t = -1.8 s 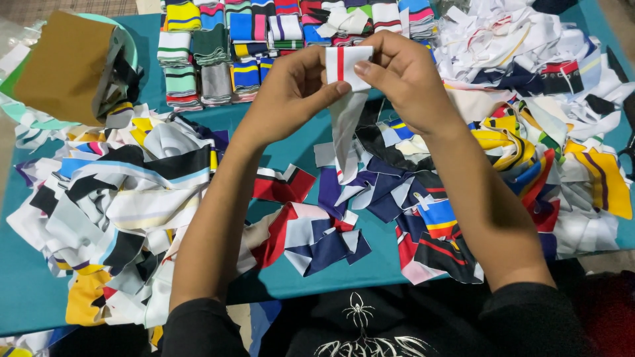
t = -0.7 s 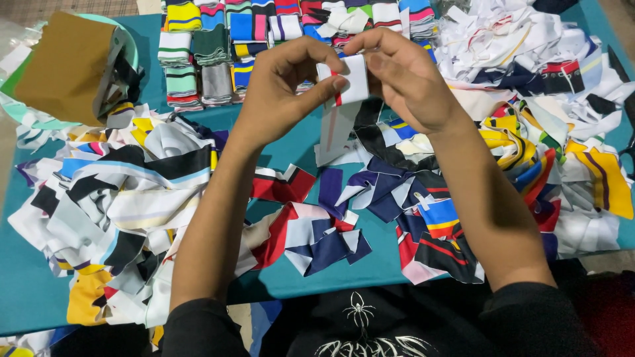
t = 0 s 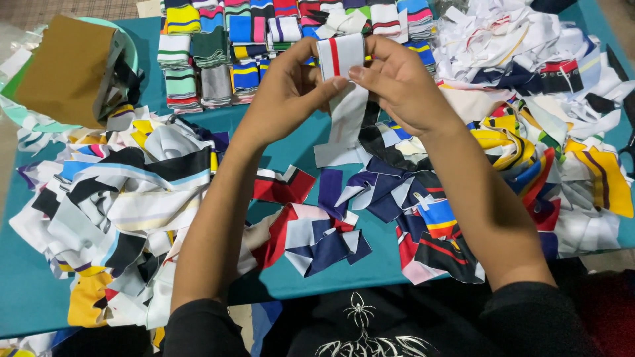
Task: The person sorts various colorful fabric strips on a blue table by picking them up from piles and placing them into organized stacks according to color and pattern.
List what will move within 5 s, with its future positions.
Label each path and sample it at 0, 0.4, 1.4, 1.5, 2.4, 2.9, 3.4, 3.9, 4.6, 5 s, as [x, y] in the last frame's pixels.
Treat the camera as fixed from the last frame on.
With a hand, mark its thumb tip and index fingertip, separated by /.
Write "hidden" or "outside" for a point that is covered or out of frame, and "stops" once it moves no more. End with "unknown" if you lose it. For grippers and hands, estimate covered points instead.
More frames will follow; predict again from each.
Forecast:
white fabric strip with red stripe: [344, 81] [353, 96] [347, 76] [347, 75] [347, 86] [340, 72] [351, 90] [339, 74] [331, 82] [223, 67]
left hand: [344, 81]/[341, 66] [327, 81]/[347, 82] [348, 83]/[346, 67] [345, 79]/[341, 71] [347, 81]/[341, 74] [337, 69]/[328, 72] [319, 80]/[347, 80] [348, 80]/[337, 58] [323, 78]/[317, 80] [218, 58]/[215, 54]
right hand: [348, 72]/[339, 49] [379, 72]/[360, 69] [349, 65]/[340, 45] [349, 66]/[339, 45] [358, 69]/[347, 55] [347, 79]/[333, 51] [374, 78]/[352, 67] [349, 80]/[340, 70] [338, 88]/[338, 80] [326, 132]/[325, 125]

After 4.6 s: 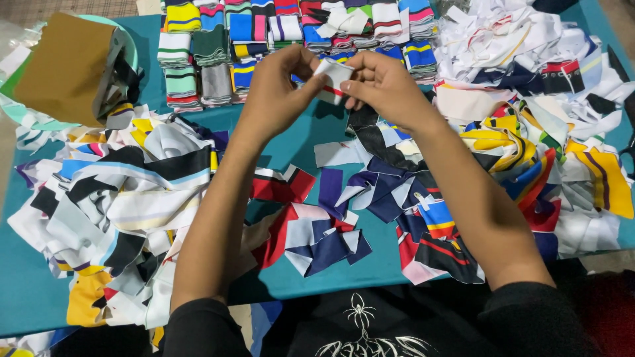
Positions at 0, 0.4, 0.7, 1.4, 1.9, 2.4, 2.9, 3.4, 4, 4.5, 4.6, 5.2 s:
white fabric strip with red stripe: [333, 79] [224, 64] [224, 67] [222, 78] [224, 76] [220, 77] [215, 78] [208, 80] stops
navy and pale blue fabric strip: hidden [233, 161] [233, 161] [233, 161] [233, 161] [233, 161] [231, 162] [357, 96] [388, 104] [351, 126] [330, 131] [320, 152]
left hand: [325, 76]/[319, 77] [219, 55]/[215, 51] [218, 57]/[218, 59] [206, 73]/[199, 69] [223, 80]/[212, 73] [232, 60]/[216, 53] [274, 92]/[272, 74] [297, 117]/[287, 128] [302, 148]/[307, 143] [251, 145]/[226, 115] [232, 151]/[215, 118] [265, 96]/[270, 90]
right hand: [340, 85]/[339, 78] [327, 130]/[326, 124] [325, 131]/[325, 124] [325, 131]/[326, 125] [325, 131]/[326, 125] [322, 130]/[323, 127] [245, 161]/[235, 160] [435, 32]/[437, 43] [457, 19]/[464, 51] [436, 19]/[429, 34] [424, 26]/[411, 34] [379, 102]/[375, 92]

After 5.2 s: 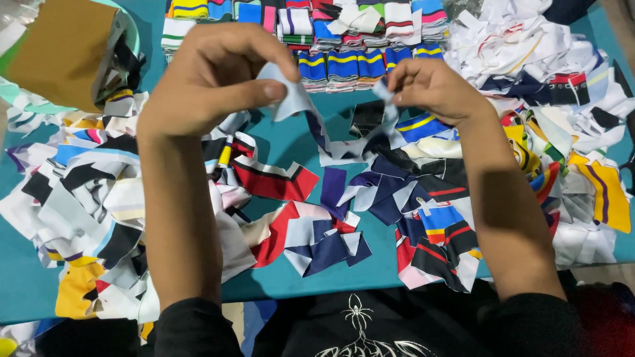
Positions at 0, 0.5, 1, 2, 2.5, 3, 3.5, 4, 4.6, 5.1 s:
navy and pale blue fabric strip: [332, 149] [345, 138] [397, 113] [362, 183] [333, 199] stops
navy and pale blue fabric strip: [231, 127] [231, 127] [231, 127] [265, 114] [360, 132] [390, 101] stops
red, black and white fabric strip: [275, 182] [275, 182] [275, 182] [275, 182] [275, 182] [280, 184] [355, 123] [372, 122] [395, 123] [372, 152]
left hand: [286, 88]/[293, 82] [354, 122]/[357, 80] [375, 190]/[398, 195] [268, 122]/[272, 106] [317, 157]/[314, 134] [287, 173]/[299, 177] [336, 152]/[335, 127] [303, 133]/[307, 139] [350, 147]/[355, 147] [356, 159]/[356, 145]
right hand: [391, 101]/[388, 90] [347, 134]/[346, 135] [423, 25]/[424, 34] [344, 124]/[342, 112] [396, 98]/[397, 113] [367, 118]/[365, 90] [348, 126]/[340, 124] [438, 65]/[441, 54] [403, 98]/[385, 92] [364, 117]/[353, 104]

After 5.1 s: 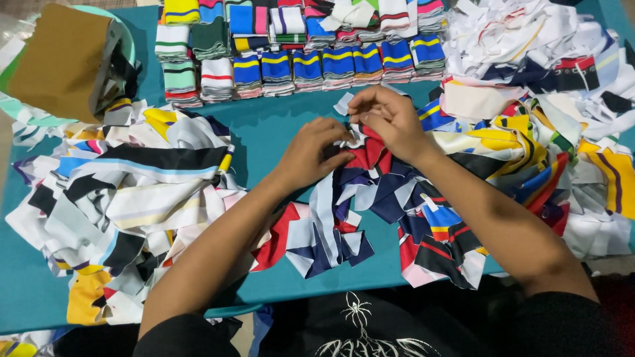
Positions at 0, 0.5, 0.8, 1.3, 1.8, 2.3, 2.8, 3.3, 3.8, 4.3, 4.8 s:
red, black and white fabric strip: [367, 152] [340, 140] [344, 138] [341, 140] [337, 141] [338, 140] [342, 140] [329, 139] [343, 140] [333, 173] [331, 172]
left hand: [356, 158]/[355, 143] [308, 101]/[309, 88] [328, 126]/[327, 102] [306, 98]/[301, 85] [218, 89]/[215, 71] [276, 111]/[283, 80] [331, 124]/[331, 121] [316, 106]/[329, 132] [322, 151]/[320, 163] [346, 136]/[345, 120] [330, 120]/[327, 109]
right hand: [361, 115]/[349, 102] [340, 130]/[336, 123] [366, 117]/[355, 79] [339, 119]/[338, 117] [337, 128]/[336, 119] [338, 130]/[330, 118] [345, 115]/[339, 117] [334, 127]/[336, 122] [399, 70]/[389, 76] [347, 105]/[343, 120] [335, 125]/[334, 119]

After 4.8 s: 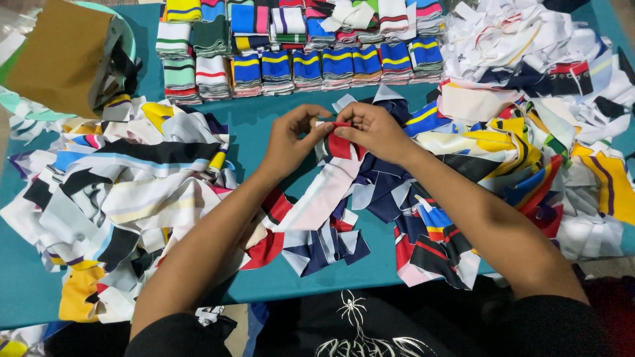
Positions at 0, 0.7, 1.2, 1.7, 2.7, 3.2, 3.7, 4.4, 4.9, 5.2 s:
red, black and white fabric strip: [330, 177] [328, 178] [329, 178] [333, 176] [334, 174] [333, 174] [332, 172] [339, 165] stops
left hand: [330, 125]/[327, 114] [333, 122]/[333, 127] [333, 120]/[333, 129] [338, 108]/[338, 128] [337, 107]/[341, 112] [335, 106]/[338, 110] [334, 116]/[333, 116] [330, 112]/[333, 106] [333, 120]/[335, 108] [337, 119]/[332, 93]
right hand: [335, 130]/[334, 124] [337, 124]/[334, 121] [342, 116]/[335, 121] [348, 110]/[344, 107] [342, 112]/[338, 110] [344, 111]/[336, 119] [343, 109]/[340, 112] [343, 109]/[342, 105] [354, 108]/[342, 98] [343, 113]/[340, 110]

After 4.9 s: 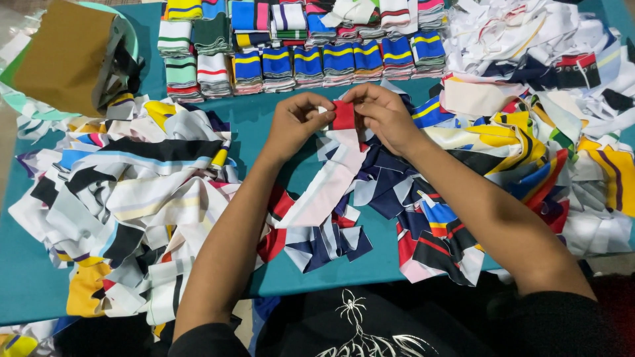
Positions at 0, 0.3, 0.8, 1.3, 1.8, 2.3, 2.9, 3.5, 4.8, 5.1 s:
red, black and white fabric strip: [338, 163] [339, 161] [340, 159] [343, 156] [343, 157] [341, 155] [339, 149] [333, 146] [333, 140] [319, 148]
left hand: [333, 118]/[335, 106] [337, 117]/[332, 91] [338, 110]/[336, 105] [335, 114]/[342, 108] [340, 118]/[338, 107] [338, 107]/[341, 105] [335, 106]/[334, 103] [327, 108]/[332, 102] [338, 113]/[337, 103] [321, 107]/[331, 99]
right hand: [354, 106]/[342, 96] [343, 111]/[340, 108] [340, 109]/[338, 106] [349, 113]/[343, 103] [363, 110]/[344, 96] [341, 109]/[339, 106] [339, 108]/[332, 106] [348, 115]/[341, 103] [343, 110]/[338, 96] [351, 110]/[342, 105]

